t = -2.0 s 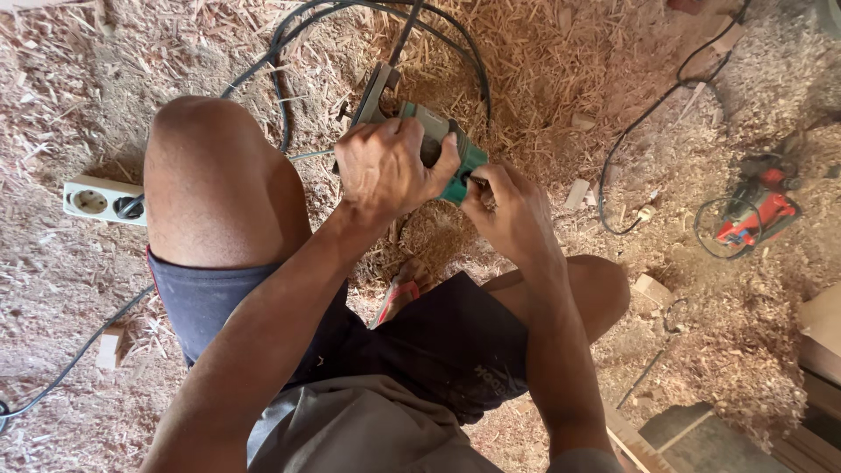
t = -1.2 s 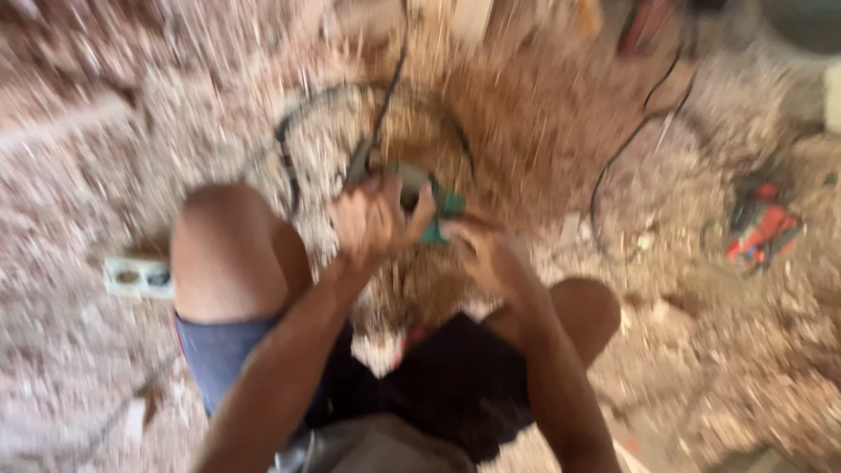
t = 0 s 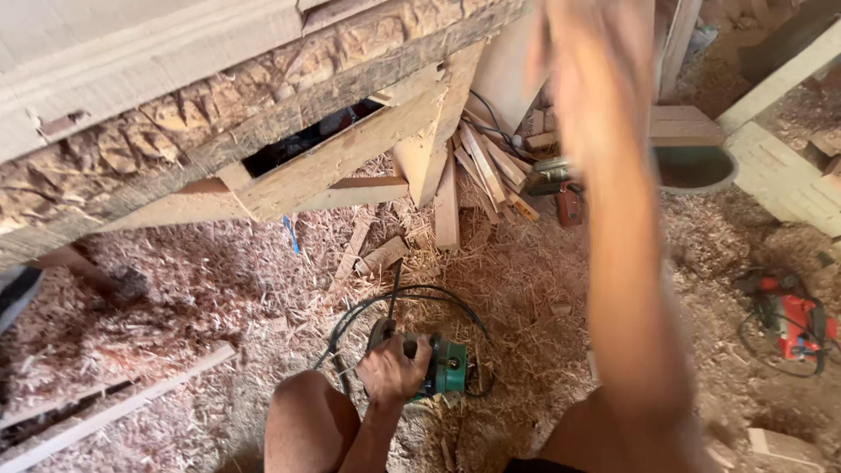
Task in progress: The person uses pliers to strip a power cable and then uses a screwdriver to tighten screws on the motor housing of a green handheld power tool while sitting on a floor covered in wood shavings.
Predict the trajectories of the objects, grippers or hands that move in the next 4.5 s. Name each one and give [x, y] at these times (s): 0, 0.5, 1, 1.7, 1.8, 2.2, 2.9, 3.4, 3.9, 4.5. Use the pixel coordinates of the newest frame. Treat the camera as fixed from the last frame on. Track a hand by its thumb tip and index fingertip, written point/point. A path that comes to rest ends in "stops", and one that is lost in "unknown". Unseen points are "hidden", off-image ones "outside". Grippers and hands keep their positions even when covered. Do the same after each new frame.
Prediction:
small black round cap: hidden [473, 296] [471, 304] hidden hidden hidden hidden [448, 362] hidden hidden
right hand: [529, 38]/[518, 36] [491, 295]/[478, 281] [486, 301]/[486, 306] [448, 367]/[447, 357] [448, 366]/[446, 358] [452, 367]/[449, 360] [465, 366]/[451, 367] [453, 368]/[451, 361] stops

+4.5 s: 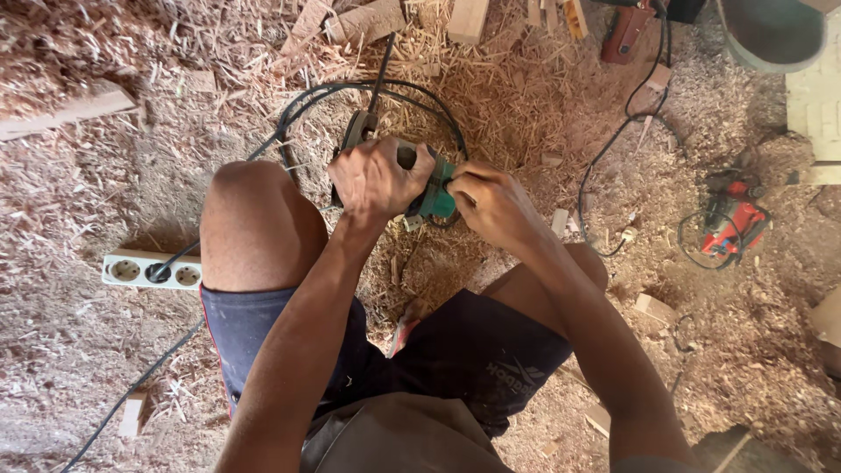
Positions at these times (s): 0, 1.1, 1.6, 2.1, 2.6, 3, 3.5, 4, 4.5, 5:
small black round cap: hidden hidden [445, 194] [444, 195] [443, 194] [441, 194] [443, 192] [454, 195] [466, 198] [478, 201]
left hand: [423, 142]/[404, 154] [418, 146]/[396, 158] [415, 144]/[394, 161] [417, 147]/[393, 165] [414, 146]/[392, 166] [413, 145]/[390, 167] [409, 141]/[391, 167] [408, 145]/[388, 165] [406, 141]/[387, 164] [409, 144]/[384, 159]
right hand: [453, 196]/[451, 193] [449, 202]/[446, 194] [446, 200]/[447, 189] [445, 203]/[448, 189] [447, 199]/[445, 190] [447, 199]/[442, 186] [443, 201]/[442, 187] [442, 203]/[441, 187] [436, 204]/[439, 193] [480, 192]/[476, 192]

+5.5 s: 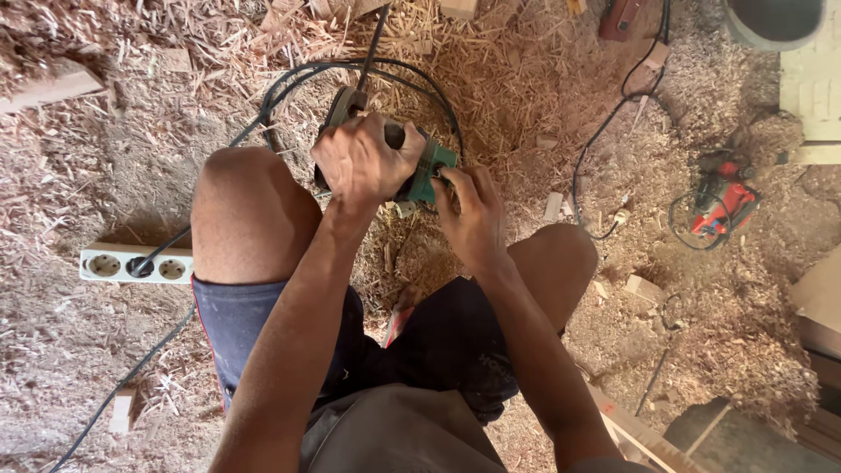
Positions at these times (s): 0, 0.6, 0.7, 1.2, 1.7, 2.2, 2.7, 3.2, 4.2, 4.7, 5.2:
right hand: [434, 183]/[447, 169] [433, 183]/[442, 174] [433, 182]/[443, 175] [438, 176]/[444, 162] [440, 185]/[441, 173] [460, 198]/[457, 192] [447, 190]/[452, 171] [436, 192]/[442, 173] [456, 190]/[456, 183] [463, 196]/[468, 181] [449, 197]/[457, 195]

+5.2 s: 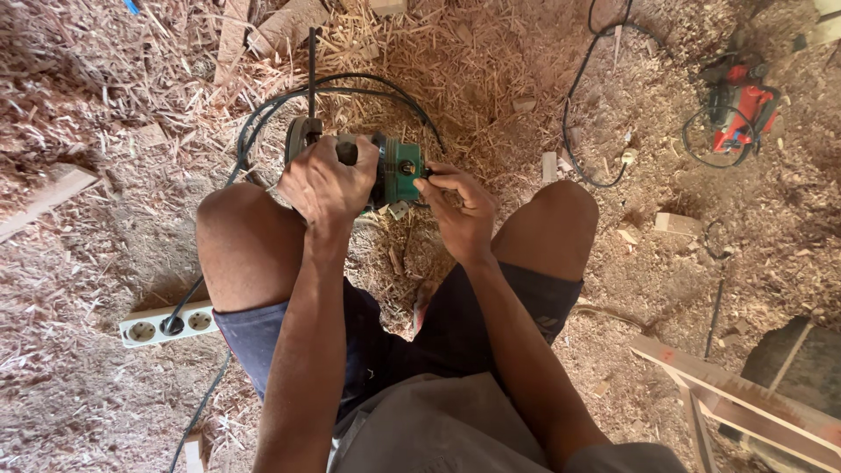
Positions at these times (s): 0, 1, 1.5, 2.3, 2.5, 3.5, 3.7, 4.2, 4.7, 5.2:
small black round cap: [427, 173] [405, 166] [403, 164] hidden hidden hidden hidden hidden hidden hidden
left hand: [353, 134]/[345, 144] [357, 135]/[343, 146] [362, 134]/[355, 143] [364, 131]/[351, 144] [361, 131]/[349, 142] [360, 122]/[336, 131] [359, 124]/[336, 133] [356, 123]/[334, 135] [357, 123]/[332, 127] [358, 119]/[337, 142]
right hand: [421, 184]/[428, 180] [405, 179]/[408, 170] [407, 180]/[406, 168] [425, 183]/[409, 175] [420, 178]/[410, 173] [419, 163]/[411, 164] [429, 155]/[413, 165] [425, 168]/[412, 162] [413, 166]/[414, 160] [391, 159]/[406, 144]

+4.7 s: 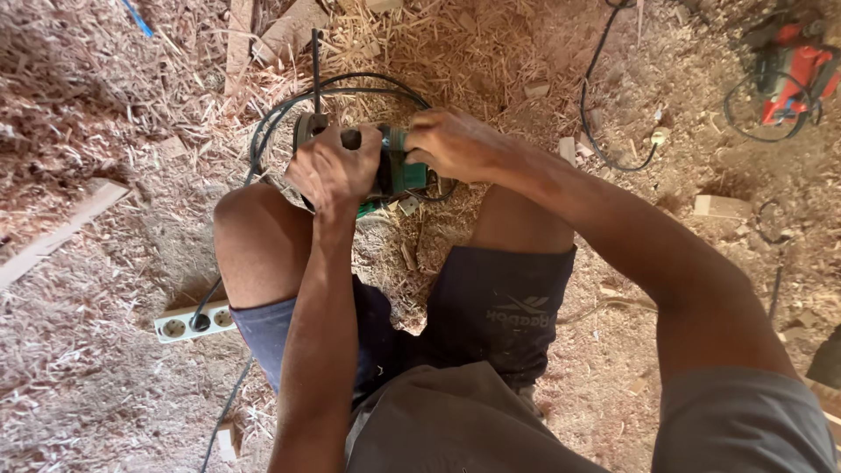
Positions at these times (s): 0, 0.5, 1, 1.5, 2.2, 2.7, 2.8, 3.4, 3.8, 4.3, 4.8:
green-handled screwdriver: [369, 208] [369, 208] [369, 208] [369, 208] [360, 214] [373, 273] [384, 268] [487, 81] [470, 87] [420, 92] [404, 95]
left hand: [358, 127]/[335, 132] [358, 123]/[341, 147] [355, 124]/[342, 155] [349, 118]/[337, 124] [360, 129]/[344, 130] [362, 130]/[346, 124] [360, 128]/[352, 127] [388, 144]/[365, 144] stops
right hand: [415, 163]/[416, 157] [392, 158]/[405, 142] [405, 163]/[407, 149] [392, 152]/[405, 150] [379, 235]/[370, 216] [386, 261]/[369, 250] [406, 267]/[379, 251] [477, 90]/[500, 25] [460, 89]/[470, 42] [406, 108]/[404, 36] [381, 100]/[401, 80]

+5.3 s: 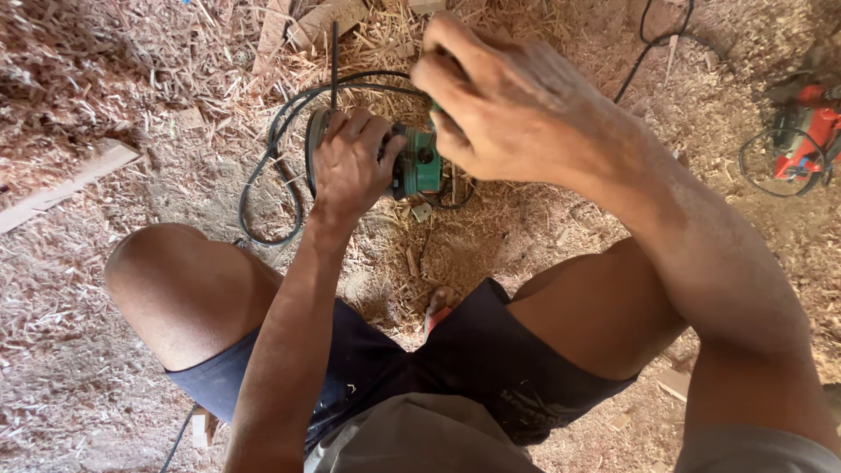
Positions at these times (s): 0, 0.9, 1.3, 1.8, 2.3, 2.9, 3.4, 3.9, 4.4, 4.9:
green-handled screwdriver: [438, 110] hidden hidden [422, 101] [426, 109] [415, 107] [414, 106] [412, 125] [410, 142] [402, 127]
left hand: [399, 135]/[382, 138] [400, 133]/[383, 132] [397, 132]/[384, 125] [398, 130]/[380, 136] [393, 129]/[379, 133] [393, 129]/[376, 135] [390, 130]/[375, 134] [382, 130]/[375, 113] stops
right hand: [442, 107]/[444, 79] [422, 101]/[419, 72] [414, 129]/[397, 82] [430, 110]/[405, 64] [429, 125]/[398, 82] [414, 116]/[402, 64] [406, 118]/[406, 79] [398, 135]/[393, 97] [431, 155]/[410, 144] [420, 142]/[406, 136]

